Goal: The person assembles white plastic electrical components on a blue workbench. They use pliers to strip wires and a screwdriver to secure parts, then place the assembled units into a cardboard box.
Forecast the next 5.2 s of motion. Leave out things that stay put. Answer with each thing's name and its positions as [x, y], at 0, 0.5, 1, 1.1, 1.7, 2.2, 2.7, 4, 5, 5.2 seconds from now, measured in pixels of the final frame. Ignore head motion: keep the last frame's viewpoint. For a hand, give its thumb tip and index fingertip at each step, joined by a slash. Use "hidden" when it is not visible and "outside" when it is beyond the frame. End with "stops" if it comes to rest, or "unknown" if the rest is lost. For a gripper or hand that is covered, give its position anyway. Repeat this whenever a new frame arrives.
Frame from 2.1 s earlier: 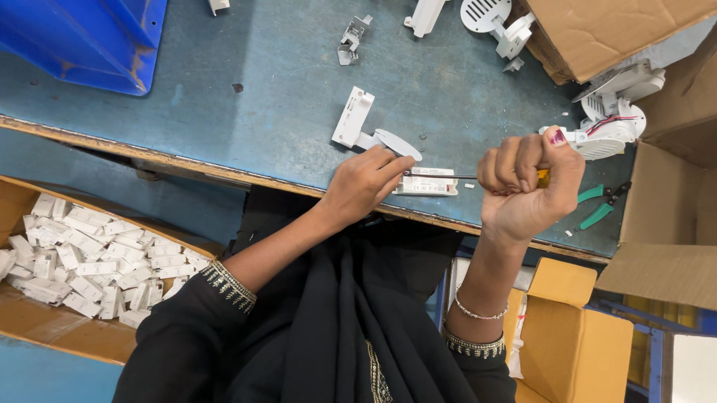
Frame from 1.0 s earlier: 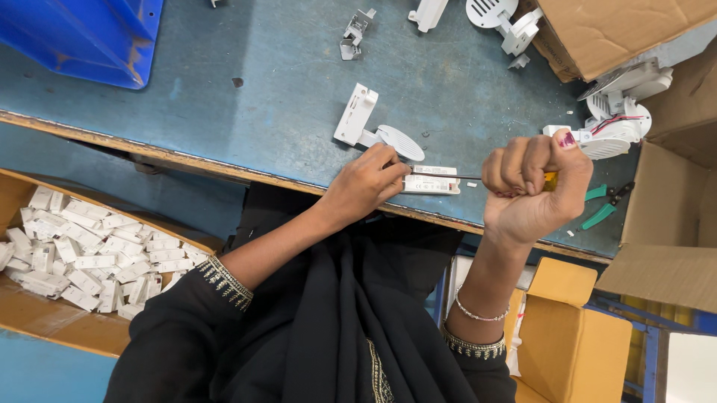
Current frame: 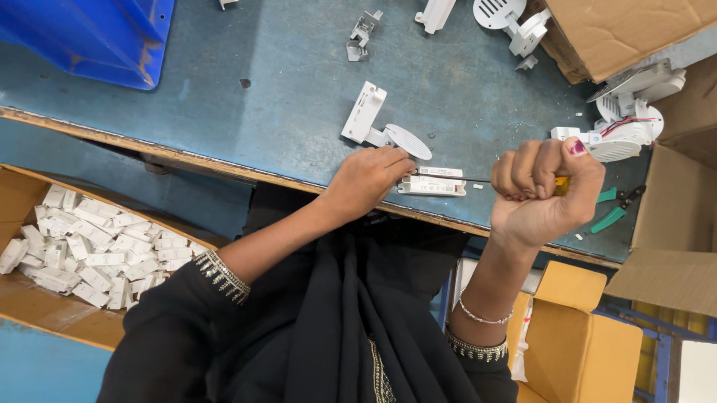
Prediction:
yellow-handled screwdriver: [502, 181] [503, 183] [498, 177] [496, 178] [494, 180] [493, 172] [503, 180] [455, 232] stops
right hand: [583, 148]/[549, 197] [580, 153]/[547, 201] [575, 147]/[546, 197] [572, 144]/[545, 193] [560, 134]/[540, 186] [566, 137]/[539, 188] [581, 151]/[549, 196] [422, 206]/[457, 188] stops

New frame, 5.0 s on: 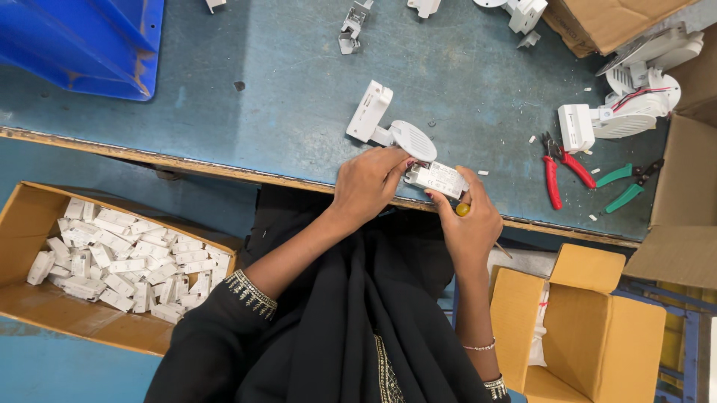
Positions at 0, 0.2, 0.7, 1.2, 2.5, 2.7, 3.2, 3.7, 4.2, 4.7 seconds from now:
yellow-handled screwdriver: [465, 213] [465, 212] [564, 216] [563, 182] [541, 138] stops
white track adapter with vented disc: [385, 130] [388, 128] [386, 130] [395, 136] [395, 136] [395, 136] [393, 136] [385, 137] [383, 143] [385, 144]
small plastic terminal cover: hidden hidden hidden hidden [374, 156] [401, 201] [464, 181] [451, 183] [451, 180] [457, 171]
left hand: [408, 161]/[410, 154] [406, 161]/[416, 143] [404, 161]/[416, 142] [367, 124]/[378, 128] [367, 149]/[376, 143] [392, 197]/[397, 192] [408, 175]/[419, 157] [414, 172]/[416, 158] [405, 171]/[413, 164] [413, 169]/[415, 164]
right hand: [429, 191]/[462, 170] [429, 192]/[462, 170] [522, 186]/[532, 170] [579, 180]/[574, 173] [516, 174]/[527, 160] [422, 211]/[429, 192] [463, 195]/[474, 172] [451, 194]/[458, 172] [449, 190]/[460, 169] [457, 185]/[470, 165]

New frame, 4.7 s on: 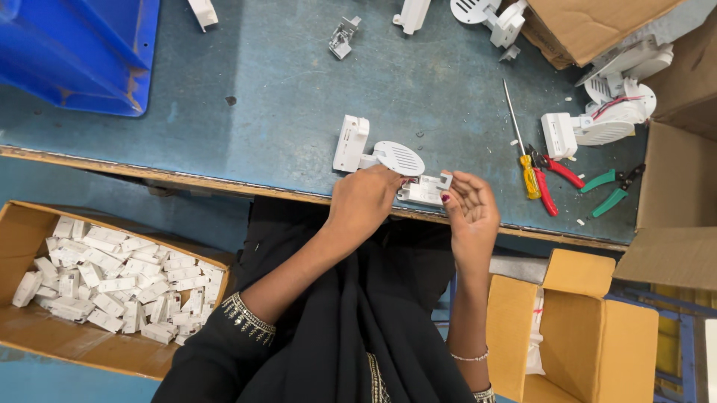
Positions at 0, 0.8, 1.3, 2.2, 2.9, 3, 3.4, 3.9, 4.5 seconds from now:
white track adapter with vented disc: [372, 156] [371, 152] [369, 152] [372, 153] [373, 164] [375, 163] [377, 166] [380, 167] [386, 162]
white rectangular LED driver: [426, 191] [425, 191] [424, 191] [411, 199] [438, 210] [439, 211] [448, 213] [446, 217] [461, 205]
small plastic terminal cover: [444, 180] [442, 180] [434, 183] [414, 183] [411, 195] [411, 195] [414, 194] [422, 193] [427, 193]
left hand: [400, 179]/[403, 173] [406, 174]/[403, 174] [410, 172]/[402, 178] [415, 165]/[395, 188] [404, 187]/[406, 181] [403, 186]/[406, 181] [406, 189]/[406, 186] [408, 193]/[410, 181] [418, 204]/[420, 177]
right hand: [444, 193]/[455, 173] [444, 192]/[454, 174] [439, 195]/[445, 175] [423, 192]/[421, 178] [423, 201]/[419, 186] [423, 210]/[418, 187] [424, 219]/[419, 190] [414, 218]/[429, 183] [419, 214]/[435, 194]

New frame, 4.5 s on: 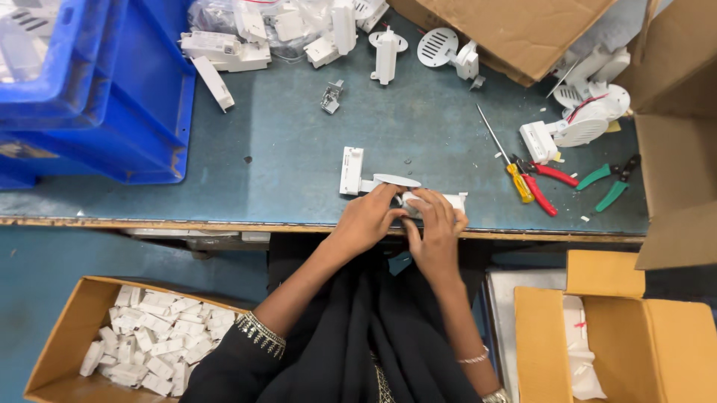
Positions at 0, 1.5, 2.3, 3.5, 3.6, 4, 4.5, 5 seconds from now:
left hand: [404, 210]/[401, 188] [404, 205]/[411, 184] [404, 208]/[411, 182] outside unknown
right hand: [406, 219]/[413, 198] [415, 206]/[423, 187] [414, 208]/[424, 187] [467, 205]/[454, 205] [466, 205]/[452, 205] [462, 208]/[448, 213] [454, 200]/[444, 206] [446, 199]/[441, 204]

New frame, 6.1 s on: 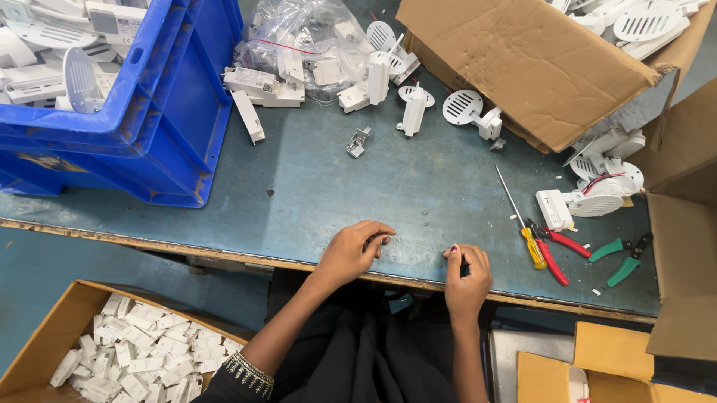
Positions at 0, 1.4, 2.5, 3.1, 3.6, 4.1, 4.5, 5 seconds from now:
white track adapter with vented disc: [475, 115] [475, 115] [475, 115] [461, 177] [410, 242] [319, 183] [321, 196] [322, 193]
white rectangular LED driver: [354, 97] [354, 97] [354, 97] [354, 97] [354, 97] [354, 97] [354, 97] [364, 109]
left hand: [380, 239]/[391, 233] [437, 288]/[429, 220] [383, 242]/[393, 214] [388, 238]/[397, 225] [384, 210]/[388, 199] [308, 157]/[315, 153] [366, 210]/[367, 200] [359, 208]/[360, 190]
right hand: [455, 249]/[449, 255] [457, 247]/[459, 254] [482, 164]/[520, 142] [487, 181]/[478, 178] [441, 252]/[422, 242] [372, 246]/[378, 218] [396, 238]/[390, 229] [367, 123]/[358, 105]

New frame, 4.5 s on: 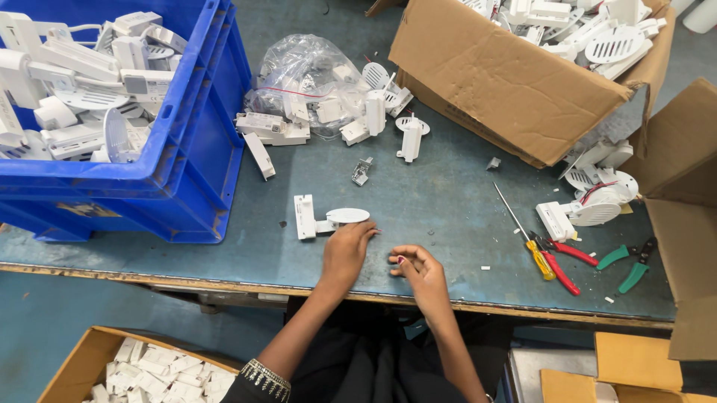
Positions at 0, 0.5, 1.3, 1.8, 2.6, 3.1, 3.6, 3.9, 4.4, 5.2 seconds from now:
white track adapter with vented disc: [326, 222] [311, 217] [309, 216] [381, 238] [386, 243] [385, 244] [386, 243] [385, 241] stops
white rectangular LED driver: [355, 131] [358, 137] [433, 206] [449, 248] [440, 267] [432, 271] stops
left hand: [371, 232]/[371, 222] [364, 230]/[364, 213] [358, 222]/[358, 216] [414, 244]/[414, 234] [420, 251]/[419, 244] [421, 252]/[420, 246] [418, 249]/[418, 241] stops
right hand: [402, 257]/[396, 249] [366, 150]/[357, 134] [440, 223]/[453, 197] [453, 267]/[464, 239] [434, 262]/[433, 256] [428, 251]/[431, 247] [431, 255]/[432, 251] [430, 254]/[430, 250] [426, 253]/[428, 250] [430, 244]/[429, 239]

